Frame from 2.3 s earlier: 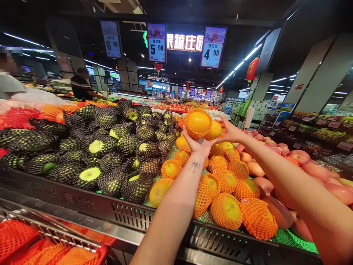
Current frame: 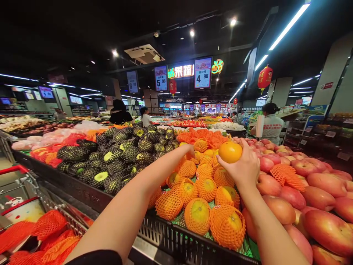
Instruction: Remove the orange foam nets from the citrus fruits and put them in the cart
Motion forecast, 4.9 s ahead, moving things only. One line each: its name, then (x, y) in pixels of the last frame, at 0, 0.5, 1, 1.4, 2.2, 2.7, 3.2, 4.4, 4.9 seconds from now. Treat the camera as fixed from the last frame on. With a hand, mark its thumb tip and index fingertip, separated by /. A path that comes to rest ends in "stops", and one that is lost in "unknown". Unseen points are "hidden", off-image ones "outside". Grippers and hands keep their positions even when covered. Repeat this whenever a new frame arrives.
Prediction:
orange citrus fruit: (230, 152) (216, 169) (219, 162) (214, 169) (211, 166) (212, 168) (206, 167) (211, 168) (211, 166)
orange foam net: hidden (206, 146) (194, 147) (200, 158) (199, 154) (205, 158) (213, 150) (216, 161) (215, 164)
left hand: (205, 149)/(199, 144) (207, 150)/(203, 146) (198, 147)/(193, 152) (200, 155)/(196, 153) (199, 157)/(197, 149) (203, 163)/(205, 151) (201, 147)/(205, 143) (207, 156)/(203, 154) unknown
right hand: (219, 154)/(239, 140) (210, 172)/(216, 160) (211, 166)/(219, 151) (213, 175)/(213, 159) (207, 174)/(212, 159) (206, 175)/(210, 157) (224, 149)/(221, 150) (219, 158)/(224, 162) unknown

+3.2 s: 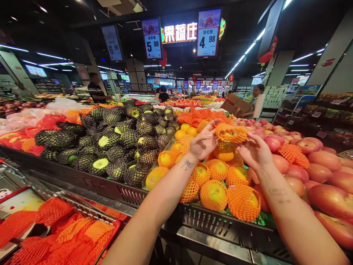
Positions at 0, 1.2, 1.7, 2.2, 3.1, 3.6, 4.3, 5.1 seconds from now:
orange citrus fruit: (224, 151) (224, 151) (225, 150) (227, 148) (229, 142) (240, 137) (225, 144) (220, 149)
orange foam net: (232, 133) (227, 144) (226, 147) (225, 150) (227, 142) (238, 137) (223, 145) (221, 148)
left hand: (220, 130)/(222, 125) (219, 139)/(213, 137) unknown
right hand: (245, 132)/(238, 133) (230, 141)/(234, 145) unknown

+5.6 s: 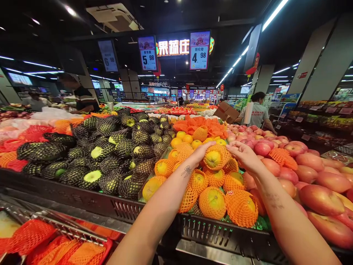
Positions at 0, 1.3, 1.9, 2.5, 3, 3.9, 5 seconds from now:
orange citrus fruit: (216, 157) (228, 145) (227, 147) (221, 147) (241, 139) (256, 138) (247, 140)
orange foam net: (216, 158) (233, 145) (228, 146) (222, 146) (244, 138) (255, 139) (248, 139)
left hand: (217, 142)/(219, 146) (191, 144)/(188, 141) (221, 152)/(219, 134) (227, 153)/(218, 139) (201, 136)/(195, 136) (201, 148)/(197, 138) (205, 127)/(196, 120)
right hand: (225, 147)/(227, 148) (229, 142)/(228, 140) (233, 140)/(226, 140) (213, 159)/(224, 139) (230, 145)/(253, 130) (242, 142)/(269, 129) (236, 145)/(259, 128)

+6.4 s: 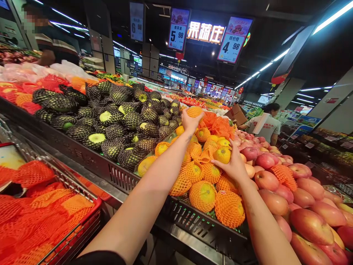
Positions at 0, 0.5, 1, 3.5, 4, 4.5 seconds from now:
orange citrus fruit: (194, 113) (175, 131) stops
orange foam net: (194, 112) (175, 131) stops
left hand: (202, 113)/(190, 108) (187, 130)/(177, 123) (199, 146)/(195, 135) unknown

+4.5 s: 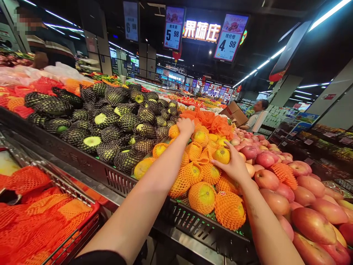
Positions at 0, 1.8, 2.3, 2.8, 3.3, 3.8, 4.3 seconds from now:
bare yellow-orange citrus fruit: hidden hidden hidden (188, 127) (204, 118) (221, 141) (219, 142)
left hand: (195, 120)/(187, 123) (190, 131)/(187, 128) (176, 140)/(186, 129) (182, 133)/(186, 123) (208, 123)/(199, 114) (214, 144)/(219, 132) (185, 139)/(184, 136)

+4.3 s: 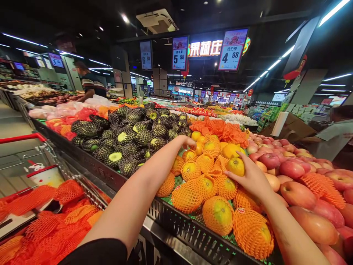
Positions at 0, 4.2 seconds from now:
bare yellow-orange citrus fruit: (236, 166) (242, 162)
left hand: (196, 149)/(195, 146) (227, 168)/(227, 160)
right hand: (225, 170)/(235, 151) (231, 166)/(250, 153)

